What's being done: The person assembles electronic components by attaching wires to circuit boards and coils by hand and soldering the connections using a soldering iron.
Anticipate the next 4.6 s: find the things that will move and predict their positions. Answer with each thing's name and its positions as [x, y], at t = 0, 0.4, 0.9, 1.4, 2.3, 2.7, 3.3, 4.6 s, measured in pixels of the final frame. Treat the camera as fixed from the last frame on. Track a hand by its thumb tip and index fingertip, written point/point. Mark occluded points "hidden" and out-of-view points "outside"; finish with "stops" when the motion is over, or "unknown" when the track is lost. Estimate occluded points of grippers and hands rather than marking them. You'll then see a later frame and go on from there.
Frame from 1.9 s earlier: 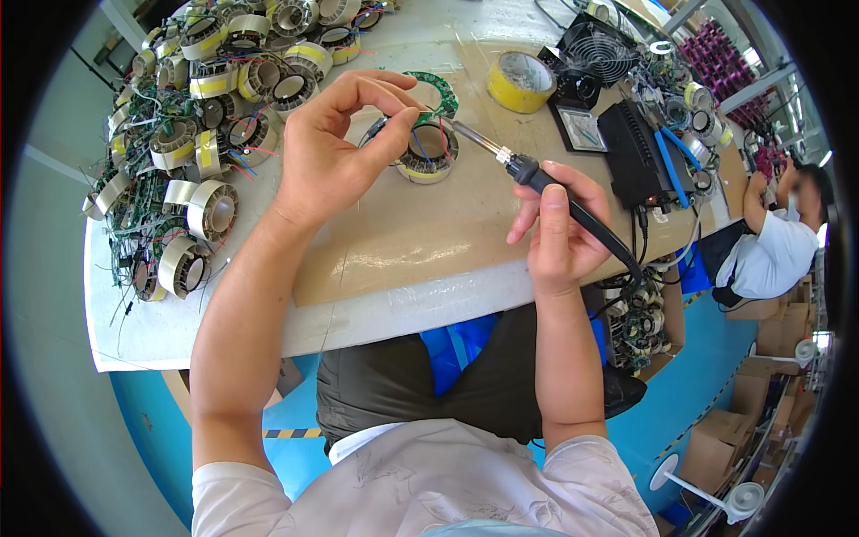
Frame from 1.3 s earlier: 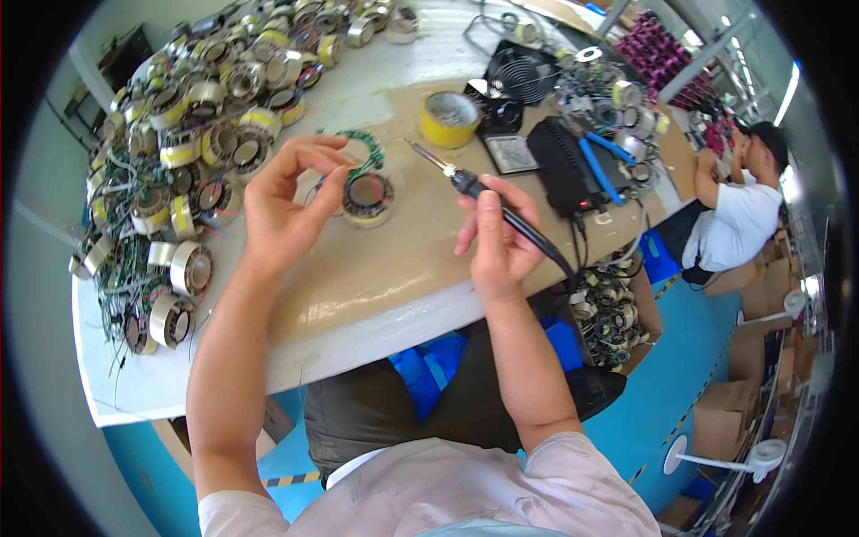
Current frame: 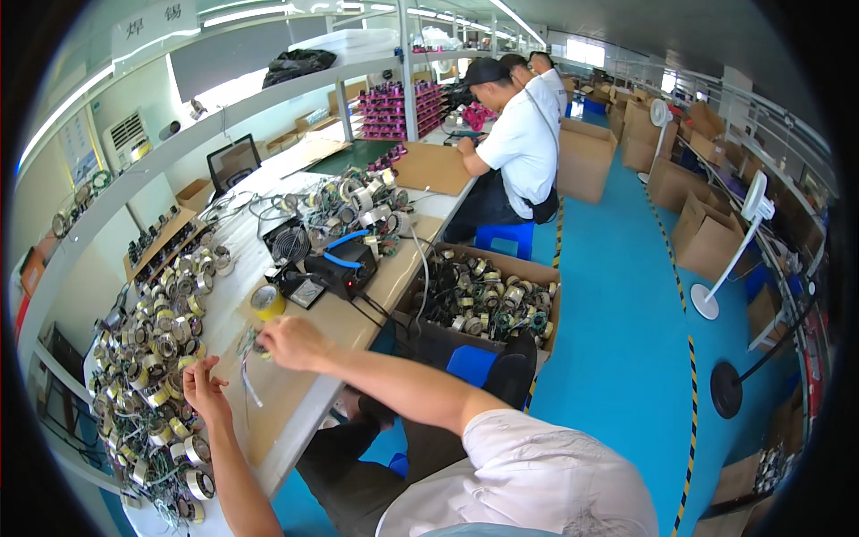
coil with green ring board attached: [259, 341] [375, 230] [426, 200] [430, 178] hidden hidden hidden hidden
thin solder wire: hidden hidden hidden hidden [297, 465] [295, 444] hidden hidden
left hand: [197, 362]/[200, 367] [213, 367]/[215, 374] [217, 372]/[219, 379] [216, 370]/[219, 365] [252, 375]/[263, 361] [265, 370]/[276, 371] [270, 378]/[279, 383] [227, 367]/[235, 369]
right hand: [261, 340]/[270, 338] [388, 223]/[385, 228] [435, 206]/[437, 200] [396, 214]/[393, 217] [270, 522]/[264, 517] [196, 273]/[194, 269] [223, 278]/[211, 271] [274, 370]/[269, 357]

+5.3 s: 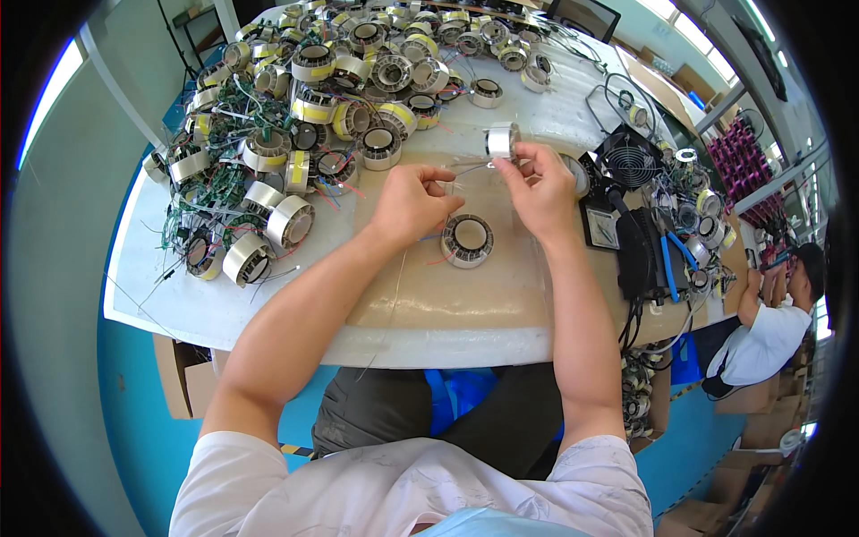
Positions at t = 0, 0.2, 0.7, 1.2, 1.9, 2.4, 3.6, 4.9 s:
metal coil with yellow tape: [467, 240] [467, 240] [467, 240] [467, 240] [471, 230] [472, 226] [480, 217] [472, 230]
metal coil with yellow tape: [502, 141] [524, 130] [470, 131] [463, 128] stops
green ring circuit board with wires: hidden hidden hidden hidden hidden hidden [383, 55] [444, 197]
thin solder wire: [399, 282] [396, 283] [393, 286] [129, 271] hidden hidden hidden hidden
left hand: [461, 201]/[453, 188] [454, 195]/[448, 189] [467, 198]/[454, 205] [451, 147]/[439, 159] [243, 81]/[245, 86] [235, 100]/[235, 97] [333, 62]/[352, 35] [427, 164]/[440, 145]
right hand: [497, 164]/[514, 149] [524, 142]/[528, 141] [489, 156]/[485, 146] [474, 173]/[461, 163] [465, 267]/[451, 205] [466, 261]/[456, 192] [483, 251]/[460, 186] [463, 207]/[466, 195]

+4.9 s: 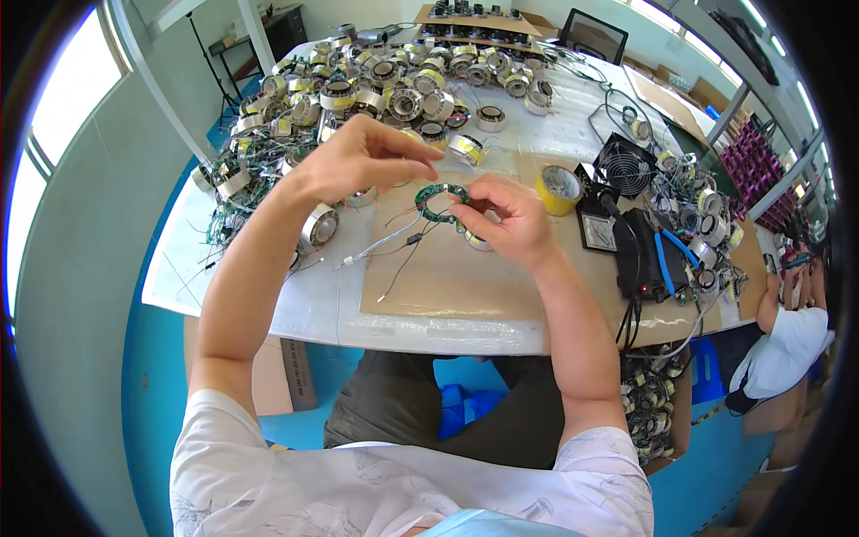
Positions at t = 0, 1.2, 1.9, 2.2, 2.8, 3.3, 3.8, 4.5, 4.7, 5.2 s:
green ring circuit board with wires: [442, 203] [448, 189] [448, 186] [447, 180] [449, 185] [458, 186] [458, 185] [460, 190] [461, 191] [451, 196]
left hand: [421, 172]/[435, 159] [438, 189]/[448, 173] [437, 190]/[447, 174] [433, 185]/[446, 167] [440, 192]/[450, 175] [447, 198]/[456, 181] [448, 196]/[458, 176] [449, 197]/[459, 181] [451, 200]/[463, 184] [431, 161]/[420, 171]

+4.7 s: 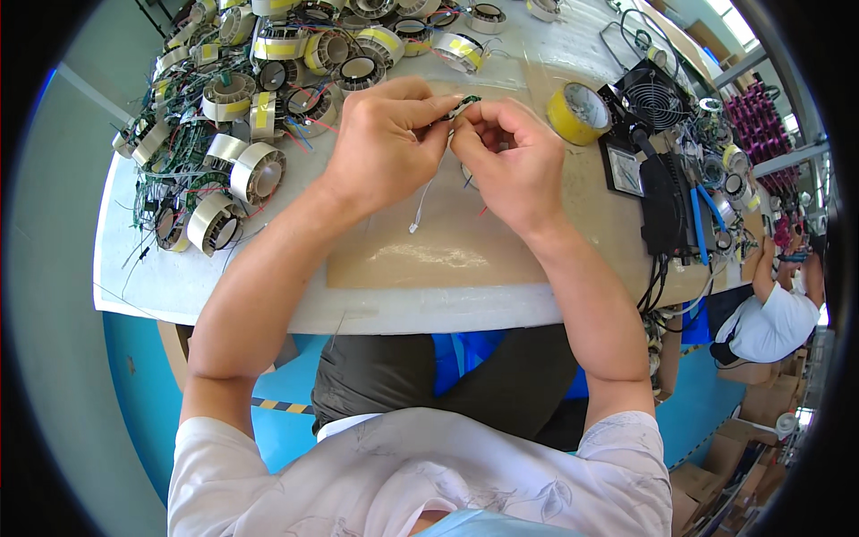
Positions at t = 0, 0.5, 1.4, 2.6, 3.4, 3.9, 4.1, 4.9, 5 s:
metal coil with yellow tape: [473, 169] [473, 169] [483, 171] [473, 168] [475, 169] [472, 164] [472, 165] [472, 146] [471, 134]
green ring circuit board with wires: [459, 109] [444, 115] [426, 94] [465, 85] [469, 92] [467, 87] [468, 83] [473, 69] [472, 65]
thin solder wire: [353, 262] [338, 238] [354, 241] [361, 245] [360, 248] [368, 246] [367, 247] [360, 248] [355, 252]
left hand: [445, 121]/[462, 99] [415, 67]/[396, 82] [435, 108]/[430, 88] [449, 94]/[457, 72] [449, 99]/[460, 79] [452, 88]/[451, 86] [454, 87]/[452, 86] [455, 89]/[458, 74] [457, 92]/[463, 75]
right hand: [457, 131]/[464, 123] [463, 120]/[464, 110] [487, 170]/[473, 147] [467, 113]/[463, 108] [464, 111]/[463, 106] [488, 95]/[482, 89] stops

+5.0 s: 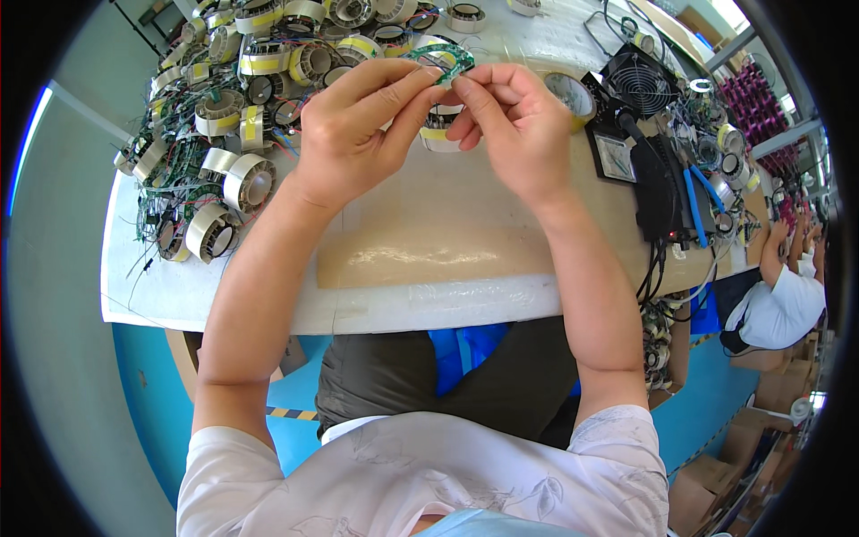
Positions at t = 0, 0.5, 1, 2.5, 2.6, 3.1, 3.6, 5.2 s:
black soldering iron: [631, 129] [631, 129] [631, 129] [631, 129] [631, 129] [635, 135] [661, 151] [546, 193]
metal coil with yellow tape: [442, 129] [463, 154] [462, 155] [458, 153] stops
green ring circuit board with wires: [442, 62] [471, 113] [466, 112] [470, 107] stops
thin solder wire: [340, 252] [345, 257] [346, 260] [351, 258] [352, 257] [348, 258] [346, 259] [357, 258]
left hand: [428, 90]/[431, 72] [455, 137]/[472, 119] [456, 143]/[468, 123] [434, 125]/[429, 122] [435, 125]/[431, 121] [441, 124]/[433, 120] [438, 123]/[429, 119] [431, 123]/[425, 125]
right hand: [463, 84]/[459, 85] [515, 104]/[516, 119] [483, 108]/[476, 102] [488, 101]/[483, 91] [493, 95]/[487, 91] [625, 138]/[614, 140] [692, 159]/[668, 155] [564, 205]/[569, 187]

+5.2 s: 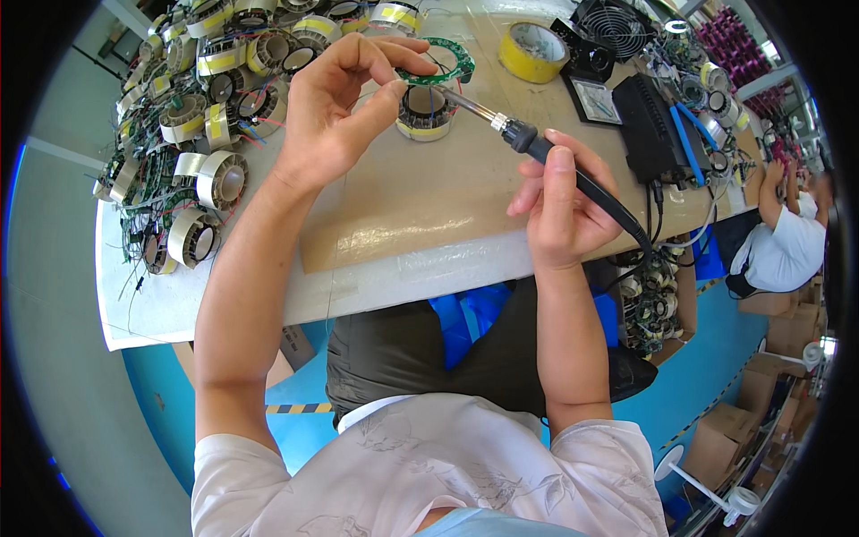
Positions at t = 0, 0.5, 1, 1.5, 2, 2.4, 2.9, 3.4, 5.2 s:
black soldering iron: [526, 140] [526, 137] [564, 97] [594, 75] [454, 27] [464, 28] [574, 108] [558, 114] [559, 111]
thin solder wire: [337, 235] [335, 236] [333, 234] [351, 209] [337, 227] [326, 241] [348, 224] hidden hidden
right hand: [548, 151]/[551, 131] [550, 150]/[552, 133] [571, 110]/[576, 94] [548, 91]/[549, 64] [433, 90]/[414, 62] [475, 86]/[469, 45] [613, 126]/[593, 99] [583, 121]/[571, 102] [576, 124]/[568, 107]

